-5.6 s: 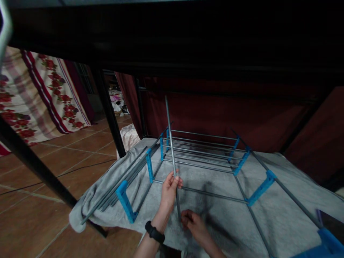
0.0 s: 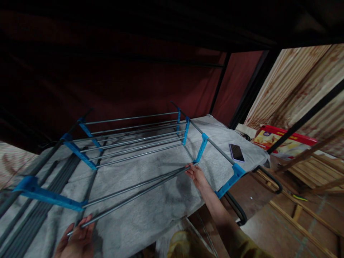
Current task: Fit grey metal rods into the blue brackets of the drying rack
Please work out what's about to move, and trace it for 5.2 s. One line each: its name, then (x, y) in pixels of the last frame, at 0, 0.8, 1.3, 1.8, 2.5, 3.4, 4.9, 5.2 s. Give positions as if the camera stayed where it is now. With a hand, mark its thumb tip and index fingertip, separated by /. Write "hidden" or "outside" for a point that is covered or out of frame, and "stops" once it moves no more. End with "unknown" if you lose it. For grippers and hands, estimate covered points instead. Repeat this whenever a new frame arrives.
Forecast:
grey metal rod: (141, 193) (143, 191) (151, 193) (155, 192) (155, 192) (149, 191) (142, 186) (142, 186)
right hand: (190, 164)/(191, 166) (192, 163)/(194, 166) (194, 173)/(198, 170) (195, 174)/(198, 171) (195, 174)/(199, 170) (194, 171)/(198, 168) (192, 158)/(194, 162) (191, 158)/(194, 162)

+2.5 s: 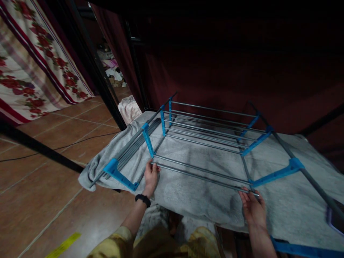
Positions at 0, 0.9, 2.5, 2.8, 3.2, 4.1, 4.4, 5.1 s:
grey metal rod: (199, 178) (195, 173) (192, 165) (193, 166) (193, 167) (190, 156) (181, 148) (180, 143)
right hand: (247, 192)/(254, 191) (247, 188)/(253, 188) (254, 173)/(254, 180) (253, 173)/(253, 179) (249, 181)/(253, 183) unknown

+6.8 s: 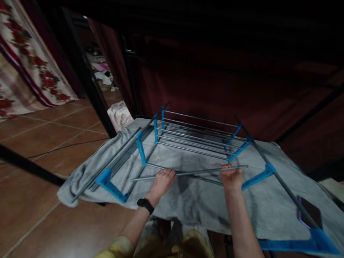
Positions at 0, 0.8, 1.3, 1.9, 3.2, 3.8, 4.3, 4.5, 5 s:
grey metal rod: (188, 173) (187, 182) (187, 183) (190, 185) (192, 186) stops
left hand: (174, 177)/(174, 178) (173, 180)/(174, 178) (164, 177)/(168, 178) (146, 172)/(147, 167) (149, 170)/(144, 169) stops
right hand: (239, 166)/(234, 167) (226, 194)/(227, 192) (225, 193)/(226, 193) (228, 196)/(229, 194) (229, 195)/(228, 194) (229, 195)/(228, 193) (229, 195)/(228, 194) stops

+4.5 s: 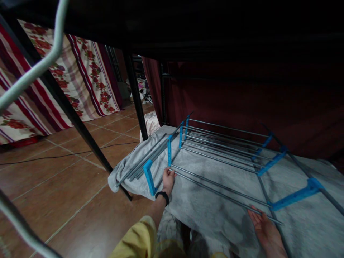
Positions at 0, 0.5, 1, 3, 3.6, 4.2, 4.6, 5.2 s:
grey metal rod: (216, 192) (216, 192) (215, 192) (208, 178) (201, 177) (211, 186) (211, 185) (197, 161)
right hand: (259, 212)/(259, 210) (260, 211)/(262, 212) (259, 211)/(261, 211) (272, 192)/(274, 198) (267, 196)/(270, 202) (253, 206)/(255, 206) (250, 208)/(251, 207) (239, 202)/(236, 201)

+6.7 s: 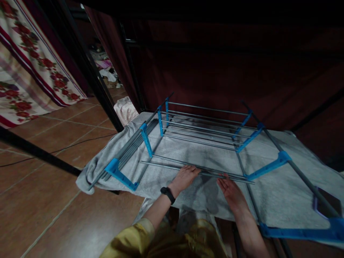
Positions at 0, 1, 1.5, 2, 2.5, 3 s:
grey metal rod: (196, 172) (201, 174) (200, 174) (200, 168) (177, 145) (203, 124)
left hand: (195, 175)/(201, 173) (160, 166)/(164, 164) (158, 158)/(152, 155) (165, 150)/(160, 147) (189, 153)/(188, 147) (197, 144)/(199, 135)
right hand: (227, 178)/(225, 176) (230, 182)/(232, 183) (231, 183)/(232, 183) (231, 183)/(233, 182) (211, 177)/(210, 175) (217, 185)/(220, 177)

